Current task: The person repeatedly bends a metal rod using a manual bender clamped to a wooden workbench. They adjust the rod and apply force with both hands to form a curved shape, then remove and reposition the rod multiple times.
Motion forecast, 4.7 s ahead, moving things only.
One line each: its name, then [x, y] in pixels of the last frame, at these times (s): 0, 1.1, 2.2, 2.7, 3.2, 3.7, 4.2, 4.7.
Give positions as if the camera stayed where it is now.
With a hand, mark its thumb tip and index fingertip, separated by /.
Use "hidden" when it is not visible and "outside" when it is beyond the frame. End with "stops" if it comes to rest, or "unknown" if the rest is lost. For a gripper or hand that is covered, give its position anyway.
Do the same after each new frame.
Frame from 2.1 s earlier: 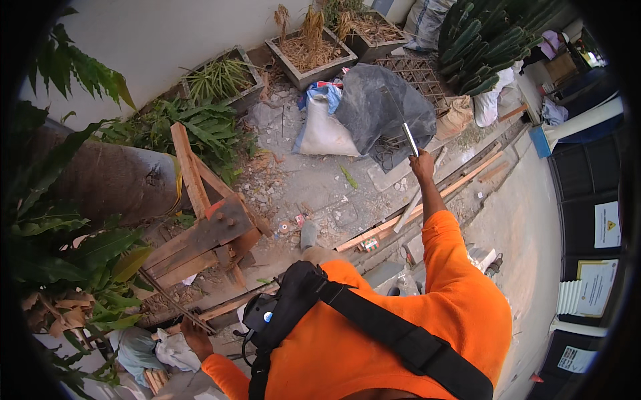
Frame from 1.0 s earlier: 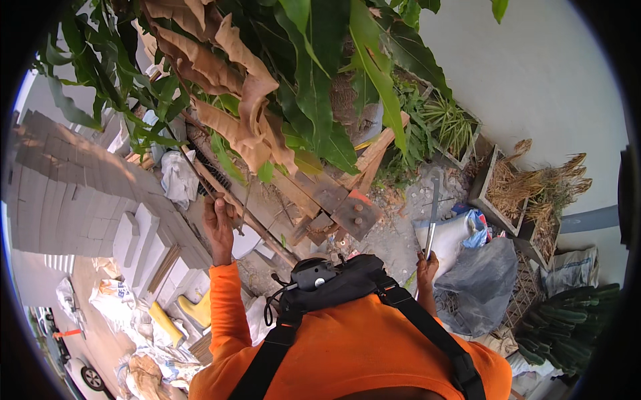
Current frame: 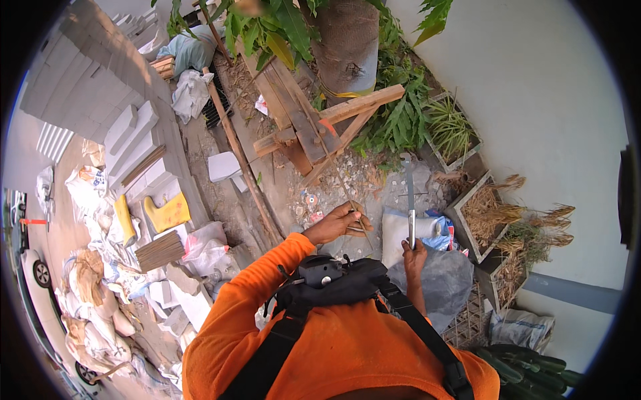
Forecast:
long metal rebar bending lever: [412, 213] [404, 156] [405, 152] [406, 161] [346, 242] [351, 246] [324, 242] [342, 229]
thin rusty steel rod: [347, 194] [344, 192] [347, 202] [332, 203] [275, 170] [276, 173] [281, 160] [276, 153]
left hand: [358, 213]/[363, 213] [354, 219]/[361, 219] [356, 232]/[362, 243] [334, 239]/[341, 249] [253, 188]/[247, 194] [251, 192]/[245, 199] [245, 175]/[238, 181] [243, 181]/[239, 188]
right hand: [404, 242]/[407, 242] [419, 162]/[426, 160] [413, 158]/[428, 159] [413, 171]/[431, 169] [340, 245]/[351, 263] [343, 247]/[353, 264] [315, 248]/[320, 267] [325, 246]/[330, 262]

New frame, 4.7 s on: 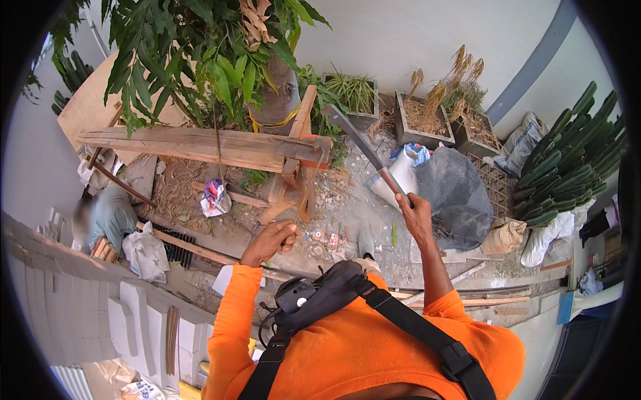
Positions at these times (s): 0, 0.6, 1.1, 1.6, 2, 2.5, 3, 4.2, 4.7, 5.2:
long metal rebar bending lever: [388, 178] [364, 147] [344, 138] [335, 149] [336, 160] [345, 156] [344, 157] [351, 116] [358, 122] [368, 129]
thin rusty steel rod: [299, 180] [307, 135] [298, 146] [298, 154] [301, 160] [303, 159] [302, 159] [293, 156] [292, 158] [296, 151]
left hand: [296, 225]/[297, 235] [349, 192]/[344, 182] [290, 173]/[272, 171] [292, 177]/[282, 196] [291, 181]/[289, 198] [292, 177]/[292, 196] [291, 179]/[293, 199] [280, 175]/[280, 200] [280, 176]/[278, 199] [282, 173]/[280, 194]
right hand: [393, 197]/[403, 208] [360, 179]/[358, 176] [355, 162]/[354, 167] [357, 164]/[355, 166] [360, 172]/[359, 173] [362, 171]/[361, 173] [359, 170]/[359, 174] [359, 110]/[359, 106] [366, 118]/[368, 113] [376, 127]/[384, 123]

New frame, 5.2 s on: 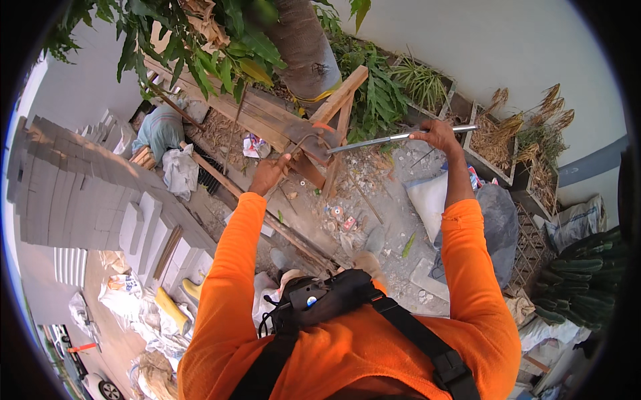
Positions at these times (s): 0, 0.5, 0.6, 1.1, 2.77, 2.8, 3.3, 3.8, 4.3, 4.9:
long metal rebar bending lever: [403, 137] [386, 220] [374, 223] [387, 199] [379, 132] [386, 133] [398, 120] [393, 117] [396, 121] [400, 128]
left hand: [289, 154]/[283, 173] [299, 154]/[296, 170] [299, 154]/[296, 172] [302, 165]/[303, 174] [305, 140]/[302, 130] [305, 140]/[301, 129] [301, 135]/[299, 124] stops
right hand: [410, 139]/[426, 136] [381, 223]/[399, 242] [370, 230]/[386, 251] [372, 218]/[383, 229] [389, 142]/[394, 156] [398, 140]/[404, 153] [407, 118]/[412, 114] [402, 113]/[407, 107] [406, 121]/[412, 113] [409, 129]/[419, 121]

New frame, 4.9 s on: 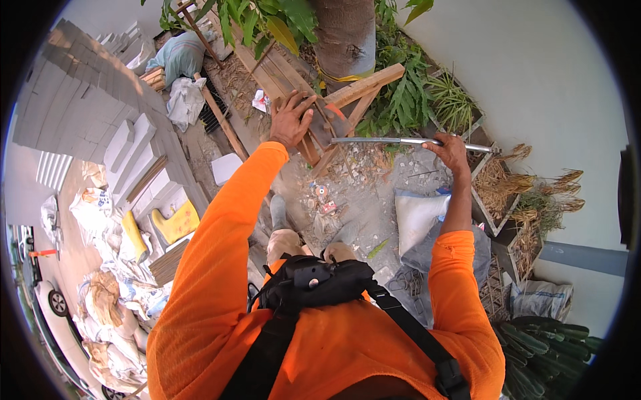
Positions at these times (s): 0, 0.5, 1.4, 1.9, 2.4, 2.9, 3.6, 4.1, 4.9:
long metal rebar bending lever: [414, 142] [394, 204] [345, 227] [325, 140] [383, 116] [374, 177] [343, 179] [366, 224] [346, 225]
thin rusty steel rod: [322, 117] [327, 117] [332, 116] [327, 114] [331, 106] [329, 116] stops
left hand: [311, 111]/[314, 96] [315, 110]/[318, 95] [321, 112]/[323, 98] [300, 119]/[306, 106] [308, 95]/[315, 91] [307, 146]/[320, 151] [294, 134]/[299, 144] stops
right hand: [422, 147]/[436, 143] [393, 210]/[407, 224] [337, 230]/[345, 254] [320, 159]/[332, 155] [349, 132]/[350, 143] [343, 173]/[336, 184] [334, 193]/[325, 203] [359, 231]/[370, 246] [338, 232]/[345, 252]

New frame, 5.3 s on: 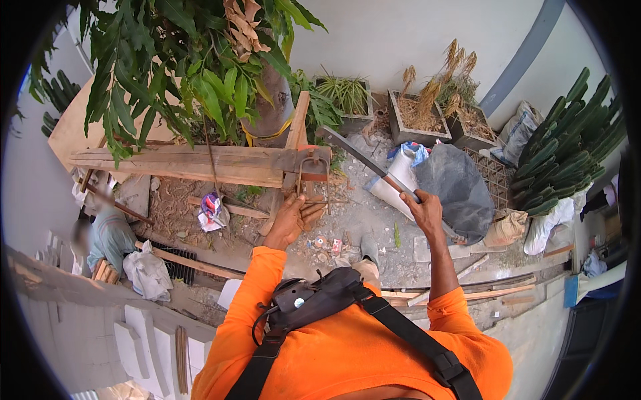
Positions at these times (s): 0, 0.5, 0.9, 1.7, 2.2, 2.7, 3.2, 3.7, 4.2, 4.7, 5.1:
long metal rebar bending lever: [399, 188] [321, 161] [305, 151] [369, 137] [352, 123] [353, 125] [353, 125] [354, 125] [355, 126] [357, 128] [359, 134]
thin rusty steel rod: [311, 162] [310, 171] [292, 168] [303, 163] [298, 166] stops
left hand: [301, 196]/[307, 196] [306, 189]/[309, 186] [305, 189]/[308, 190] [321, 180]/[284, 160] [315, 181]/[280, 160] [316, 182]/[279, 162] [317, 181]/[279, 162] [316, 182]/[279, 162] [313, 181]/[279, 161] [298, 173]/[279, 161] [293, 177]/[278, 161]
right hand: [397, 198]/[411, 208] [332, 177]/[339, 182] [323, 168]/[326, 172] [379, 133]/[389, 137] [360, 116]/[362, 112] [361, 117]/[361, 114] [360, 118]/[362, 114] [363, 118]/[364, 114] [363, 119]/[363, 114] [365, 125]/[368, 119] [368, 129]/[372, 125]

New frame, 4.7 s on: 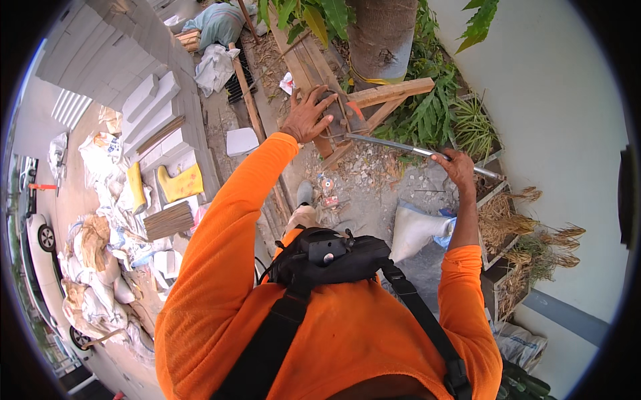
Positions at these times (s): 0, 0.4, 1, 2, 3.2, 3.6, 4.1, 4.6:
long metal rebar bending lever: [425, 153] [419, 158] [374, 224] [347, 224] [351, 216] [380, 175] [368, 158] [372, 157]
thin rusty steel rod: [340, 113] [339, 114] [346, 115] [347, 116] [365, 98] [325, 152] [313, 147] [325, 149]
left hand: [332, 118]/[333, 95] [326, 116]/[333, 94] [334, 114]/[338, 93] [320, 120]/[332, 105] [335, 75]/[342, 75] [315, 123]/[317, 127] [285, 110]/[306, 127] [301, 118]/[313, 136]
right hand: [431, 158]/[444, 160] [427, 164]/[440, 168] [369, 223]/[376, 246] [335, 239]/[331, 248] [329, 228]/[325, 239] [352, 175]/[345, 181] [342, 162]/[339, 171] [348, 159]/[347, 169]

